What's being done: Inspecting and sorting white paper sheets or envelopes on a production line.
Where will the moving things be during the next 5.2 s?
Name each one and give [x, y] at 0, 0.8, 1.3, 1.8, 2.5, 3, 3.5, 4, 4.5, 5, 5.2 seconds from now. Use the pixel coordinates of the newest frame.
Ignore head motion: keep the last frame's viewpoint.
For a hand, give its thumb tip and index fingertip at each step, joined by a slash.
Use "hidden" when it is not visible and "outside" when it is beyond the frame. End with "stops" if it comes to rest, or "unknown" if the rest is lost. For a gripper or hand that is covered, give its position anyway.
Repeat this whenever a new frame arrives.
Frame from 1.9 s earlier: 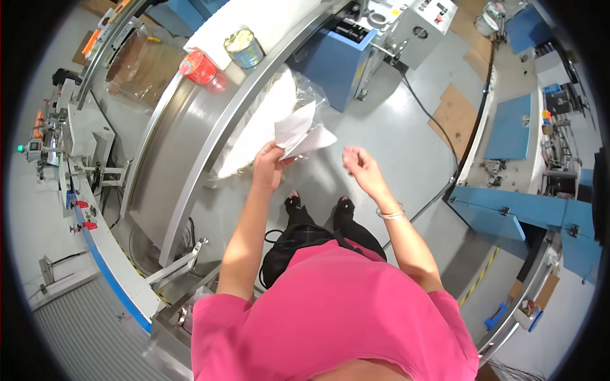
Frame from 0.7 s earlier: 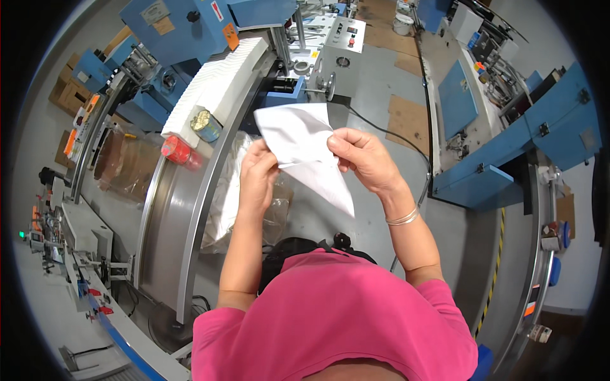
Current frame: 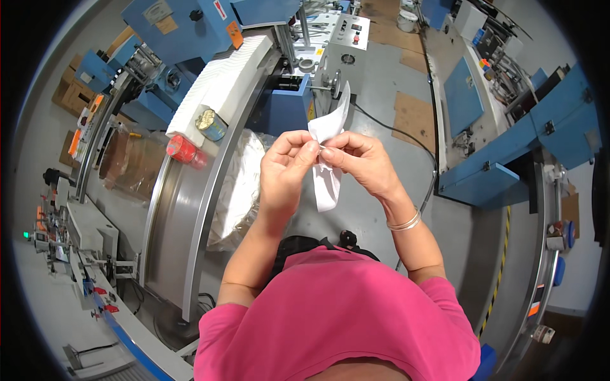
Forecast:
white printed paper napkin: [328, 148] [337, 104] [348, 113] [358, 108] [336, 116] [306, 103] [304, 136] [311, 107] [317, 127] [351, 130] [354, 126]
left hand: [310, 145]/[313, 138] [286, 121]/[290, 119] [267, 117]/[268, 107] [278, 101]/[281, 95] [279, 82]/[290, 68] [274, 88]/[282, 66] [266, 100]/[294, 77] [256, 95]/[268, 69] [255, 94]/[295, 76] [298, 126]/[304, 113] [302, 113]/[308, 111]
right hand: [328, 153]/[324, 153] [379, 97]/[371, 103] [414, 75]/[408, 74] [422, 58]/[420, 56] [292, 196]/[292, 189] [324, 147]/[332, 130] [358, 102]/[356, 95] [388, 92]/[385, 79] [362, 146]/[400, 83] [401, 122]/[433, 84] [416, 109]/[441, 81]

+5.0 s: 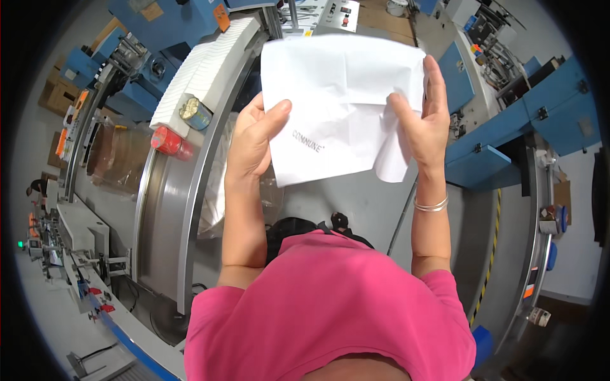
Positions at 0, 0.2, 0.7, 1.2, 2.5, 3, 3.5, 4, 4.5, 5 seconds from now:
white printed paper napkin: [341, 105] [345, 102] [352, 92] [341, 98] [354, 118] [372, 110] [394, 108] [396, 111] [390, 112] [388, 93]
left hand: [286, 103]/[292, 90] [290, 89]/[296, 87] [289, 75]/[298, 75] [279, 80]/[294, 83] [287, 119]/[299, 115] [321, 129]/[286, 75] [323, 147]/[333, 86] [318, 158]/[342, 90] [320, 162]/[337, 76] [334, 84]/[334, 60]
right hand: [394, 97]/[426, 60] [409, 84]/[434, 57] [422, 76]/[440, 52] [398, 101]/[397, 84] [400, 161]/[423, 119] [421, 135]/[444, 103] [451, 150]/[469, 103] [466, 154]/[470, 98] [465, 157]/[471, 98] [461, 115]/[470, 91]

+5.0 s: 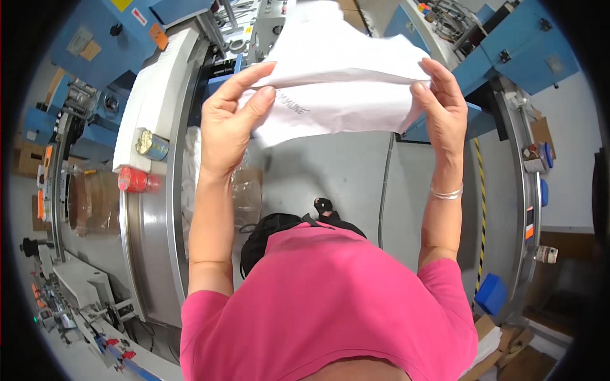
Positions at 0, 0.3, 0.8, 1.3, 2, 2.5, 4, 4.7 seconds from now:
white printed paper napkin: [334, 81] [319, 34] outside [229, 1] [233, 18] [251, 56] [267, 105] [276, 119]
left hand: [273, 87]/[269, 60] [247, 68]/[227, 18] [190, 35]/[183, 2] [161, 70]/[146, 32] [136, 87]/[159, 58] [197, 111]/[189, 95] [223, 129]/[214, 109] [219, 132]/[214, 123]
right hand: [418, 87]/[424, 58] [410, 49]/[412, 8] [369, 2]/outside outside [317, 49]/outside [329, 90]/[328, 49] [324, 92]/[327, 80] [336, 94]/[340, 76]

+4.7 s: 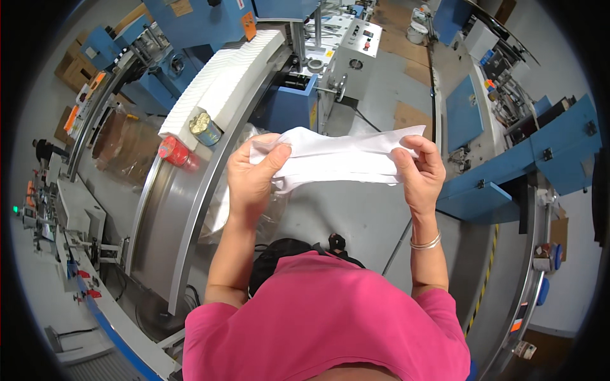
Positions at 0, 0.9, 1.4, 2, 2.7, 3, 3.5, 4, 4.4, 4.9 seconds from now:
white printed paper napkin: [338, 159] [327, 167] [336, 180] [328, 171] [359, 110] [361, 107] [347, 121] [315, 148] [313, 144] [298, 150]
left hand: [285, 149]/[283, 139] [264, 144]/[278, 141] [308, 168]/[306, 155] [278, 156]/[289, 152] [298, 160]/[303, 142] [300, 150]/[304, 146] [283, 132]/[292, 119] [306, 138]/[313, 144] [296, 138]/[307, 136] [280, 150]/[295, 138]
right hand: [395, 155]/[404, 140] [388, 155]/[396, 131] [381, 153]/[380, 143] [375, 135]/[363, 134] [414, 145]/[419, 134] [410, 153]/[412, 145] [357, 191]/[350, 184] [333, 218]/[336, 204] [338, 179]/[345, 160] [340, 168]/[341, 158]

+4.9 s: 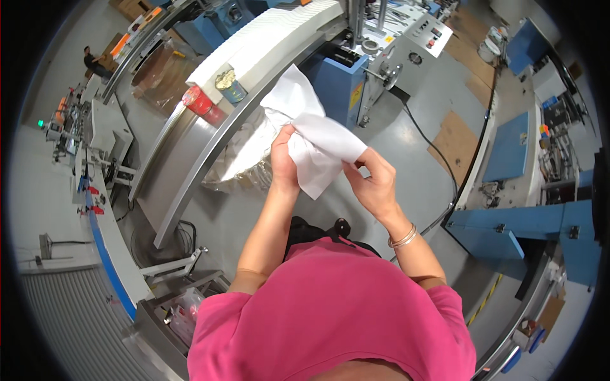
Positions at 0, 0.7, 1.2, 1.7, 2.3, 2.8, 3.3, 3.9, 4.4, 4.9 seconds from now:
white printed paper napkin: [308, 131] [284, 168] hidden hidden hidden hidden hidden hidden hidden hidden
red can: [198, 101] [198, 101] [198, 101] [198, 101] [198, 101] [198, 101] [205, 101] [210, 132] stops
long stack of folded white napkins: [238, 45] [238, 45] [238, 45] [238, 45] [238, 45] [238, 45] [238, 45] [231, 59] [229, 61] [234, 60]
left hand: [293, 126]/[312, 118] [280, 168]/[278, 159] [277, 147]/[278, 147] [296, 154]/[297, 158] [248, 89]/[232, 82] [242, 92]/[227, 86] [211, 111]/[195, 96] [208, 107]/[212, 107] [198, 97]/[199, 100] [202, 95]/[205, 97]
right hand: [345, 164]/[347, 154] [282, 182]/[282, 169] [286, 187]/[288, 179] [249, 90]/[247, 72] [251, 81]/[247, 75] [254, 81]/[248, 75] [210, 93]/[203, 88] [221, 91]/[208, 84] stops

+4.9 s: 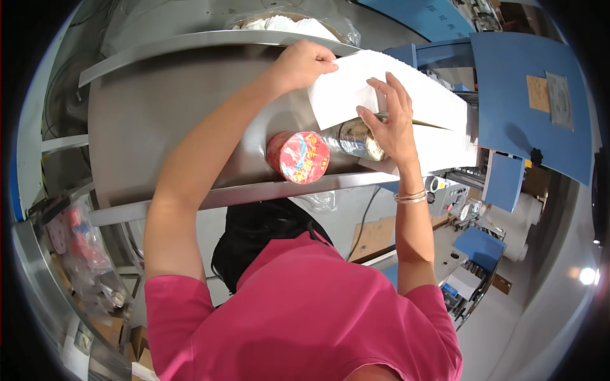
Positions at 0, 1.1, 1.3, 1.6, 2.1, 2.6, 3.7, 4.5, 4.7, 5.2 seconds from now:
red can: [299, 156] [299, 156] [299, 156] [299, 156] [299, 156] [299, 156] [299, 156] [297, 146] [347, 164] [428, 98]
long stack of folded white napkins: [400, 91] [424, 100] [418, 99] [410, 94] [404, 90] [400, 89] [252, 73] [262, 83] [253, 82] [247, 82]
left hand: [336, 69]/[331, 70] [351, 57]/[337, 62] [363, 74]/[344, 58] [362, 72]/[341, 55] [362, 73]/[336, 53] [358, 72]/[330, 54] [149, 60]/[158, 57] [146, 74]/[145, 61] [136, 79]/[135, 70] [123, 86]/[123, 76]
right hand: [363, 110]/[373, 83] [397, 143]/[415, 118] [432, 133]/[437, 121] [456, 105]/[456, 103] [453, 99]/[451, 97] [449, 100]/[446, 98] [319, 53]/[337, 61] [273, 162]/[321, 132] [323, 176]/[385, 132] [420, 100]/[443, 98]

